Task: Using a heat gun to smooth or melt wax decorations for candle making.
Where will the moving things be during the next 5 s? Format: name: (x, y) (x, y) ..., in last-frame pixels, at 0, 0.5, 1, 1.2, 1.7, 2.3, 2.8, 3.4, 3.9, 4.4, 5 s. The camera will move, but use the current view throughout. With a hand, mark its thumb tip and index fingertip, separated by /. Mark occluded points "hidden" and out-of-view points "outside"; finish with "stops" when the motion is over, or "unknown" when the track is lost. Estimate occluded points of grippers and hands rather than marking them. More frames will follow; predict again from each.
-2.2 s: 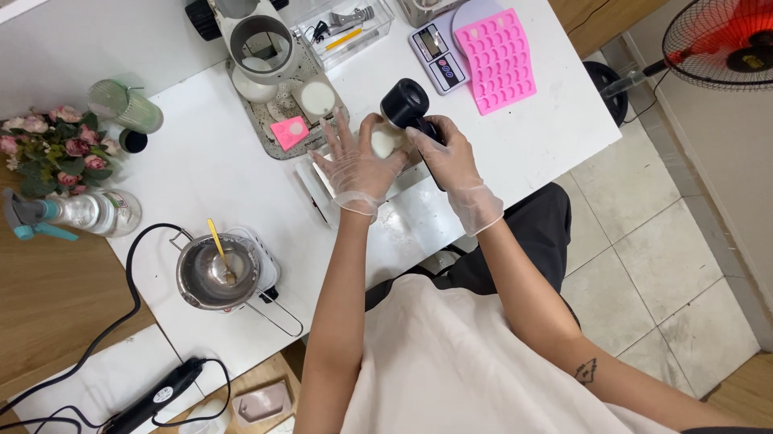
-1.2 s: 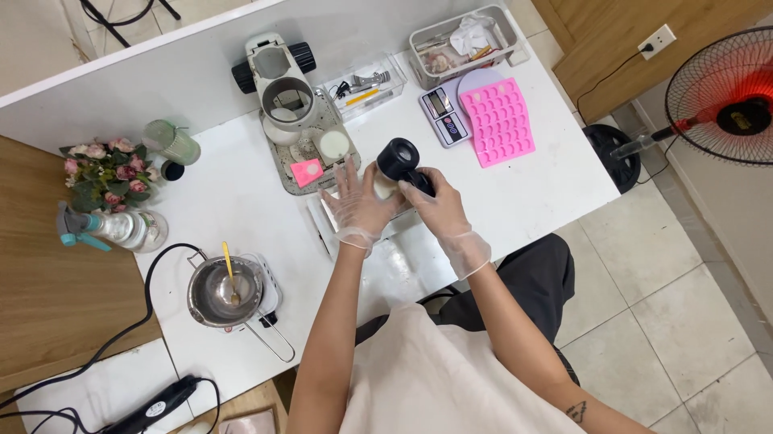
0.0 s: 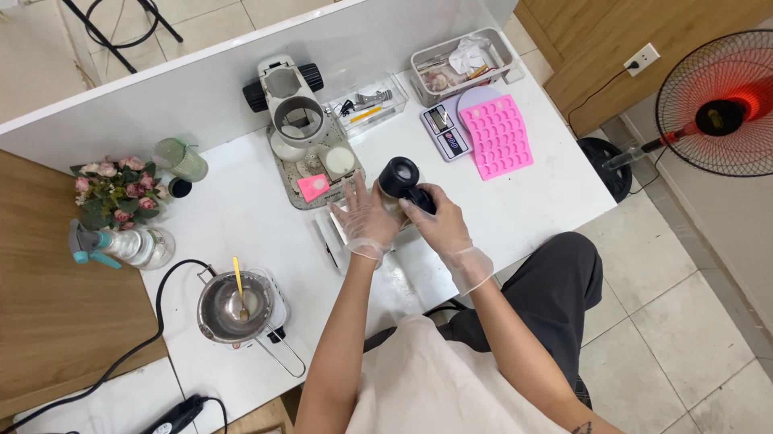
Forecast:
black handheld heat gun: (406, 186) (406, 186) (399, 187) (403, 183) (410, 183) (414, 184) (425, 182) stops
right hand: (401, 200)/(418, 190) (404, 202)/(419, 189) (396, 206)/(409, 189) (401, 203)/(414, 190) (404, 202)/(419, 189) (408, 203)/(424, 190) (420, 198)/(435, 187) stops

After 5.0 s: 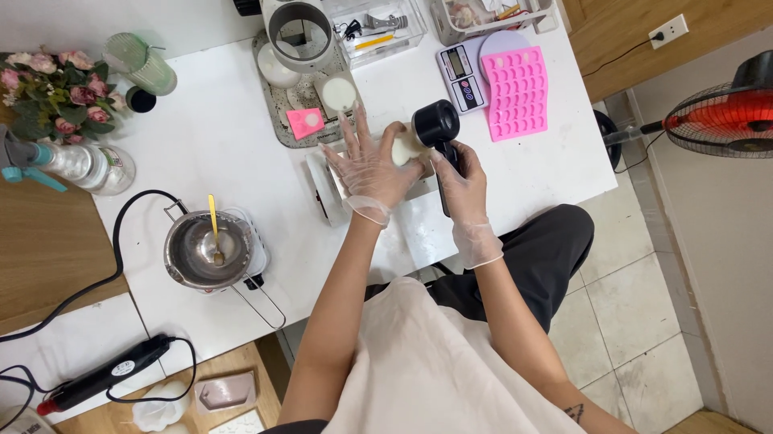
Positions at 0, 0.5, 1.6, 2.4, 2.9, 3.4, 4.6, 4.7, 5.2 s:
black handheld heat gun: (440, 136) (440, 133) (431, 139) (415, 159) (412, 160) (412, 157) (421, 155) stops
left hand: (425, 160)/(400, 125) (430, 157)/(400, 123) (420, 158)/(398, 122) (409, 167)/(393, 123) (405, 175)/(396, 119) (396, 177)/(397, 120) (393, 166)/(398, 122) (390, 165)/(397, 120) (383, 168)/(391, 120)
right hand: (431, 155)/(449, 144) (432, 151)/(449, 141) (421, 156)/(442, 142) (403, 187)/(431, 157) (404, 188)/(428, 161) (402, 182)/(425, 160) (415, 168)/(427, 166) stops

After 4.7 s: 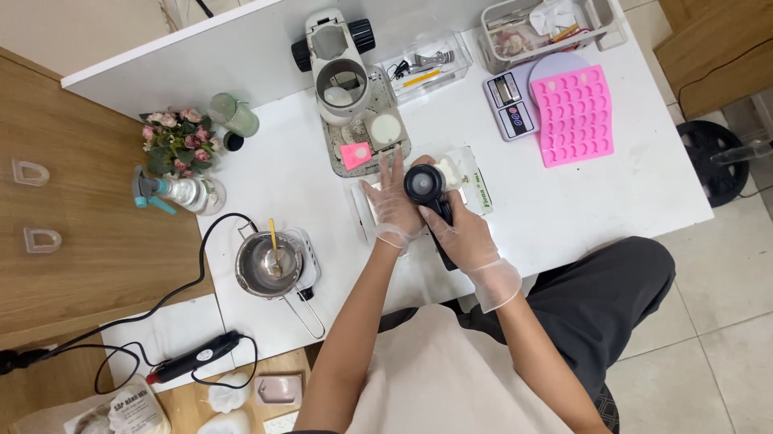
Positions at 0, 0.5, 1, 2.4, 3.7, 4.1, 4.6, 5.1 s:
black handheld heat gun: (429, 195) (429, 193) (426, 194) (425, 193) (422, 191) (420, 192) (438, 187) (471, 188)
left hand: (415, 202)/(421, 160) (411, 204)/(418, 160) (413, 203)/(417, 163) (418, 203)/(414, 164) (411, 209)/(415, 160) (409, 207)/(417, 158) (426, 201)/(424, 157) (450, 190)/(423, 161)
right hand: (419, 206)/(438, 205) (420, 204)/(440, 200) (421, 204)/(437, 204) (419, 205)/(434, 207) (416, 204)/(434, 204) (413, 205)/(433, 204) (418, 209)/(442, 201) (465, 199)/(465, 204)

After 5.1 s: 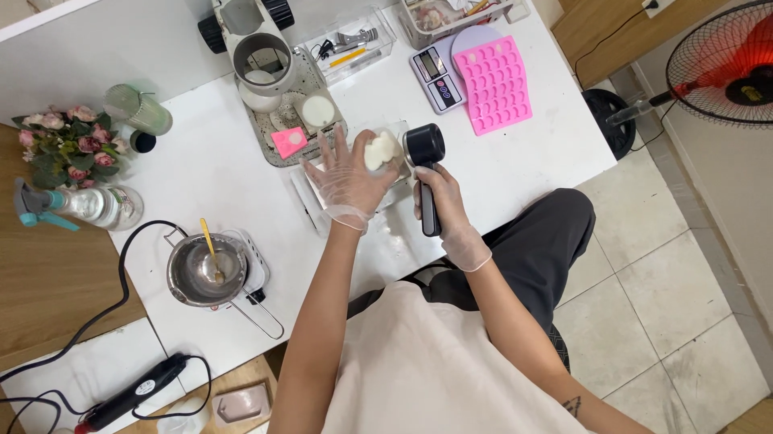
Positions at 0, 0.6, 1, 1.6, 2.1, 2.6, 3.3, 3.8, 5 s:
left hand: (405, 161)/(373, 136) (400, 165)/(374, 139) (403, 165)/(373, 138) (376, 156)/(373, 134) (379, 148)/(380, 142) (379, 146)/(382, 140) (389, 164)/(375, 135) (397, 170)/(376, 135) (398, 163)/(378, 138)
right hand: (421, 169)/(421, 175) (416, 172)/(422, 176) (415, 171)/(422, 176) (404, 171)/(416, 170) (404, 172)/(415, 171) (406, 168)/(416, 168) (402, 166)/(414, 166) (409, 165)/(419, 167) (423, 157)/(430, 164)

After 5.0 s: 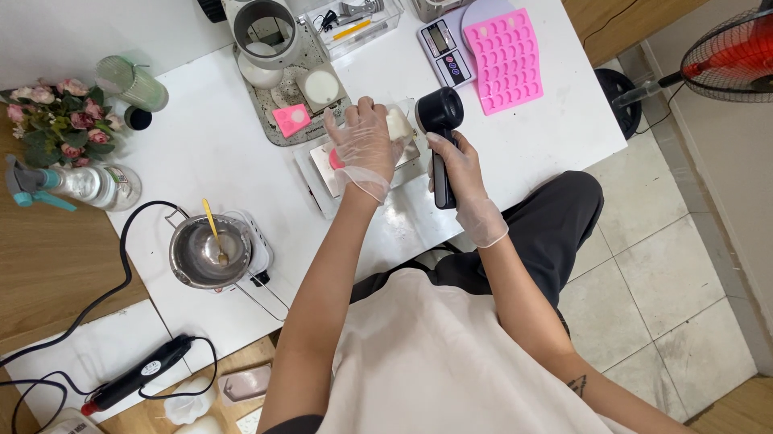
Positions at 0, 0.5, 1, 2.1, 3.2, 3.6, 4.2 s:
black handheld heat gun: (440, 125) (440, 126) (422, 117) (426, 117) (449, 125) (434, 127) (430, 124)
left hand: (402, 143)/(383, 116) (404, 144)/(382, 115) (402, 148)/(384, 112) (405, 142)/(380, 112) (378, 138)/(370, 114) (387, 141)/(376, 109) (391, 145)/(368, 103)
right hand: (431, 136)/(437, 144) (431, 138)/(437, 146) (412, 126)/(419, 135) (414, 123)/(421, 132) (413, 136)/(432, 136) (392, 134)/(424, 134) (397, 140)/(425, 126)

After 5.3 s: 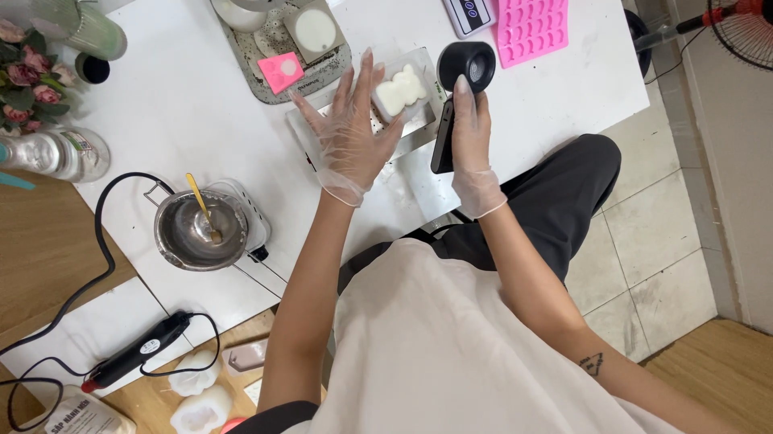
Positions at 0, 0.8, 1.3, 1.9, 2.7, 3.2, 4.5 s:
black handheld heat gun: (463, 82) (437, 82) (442, 81) (435, 91) (417, 90) (424, 90) (429, 90)
left hand: (407, 116)/(365, 54) (396, 116)/(383, 75) (399, 114)/(375, 69) (406, 118)/(381, 81) stops
right hand: (462, 84)/(453, 82) (434, 91)/(434, 99) (439, 92)/(438, 97) (432, 102)/(430, 107) (414, 99)/(415, 104) (420, 98)/(421, 103) (425, 96)/(425, 103)

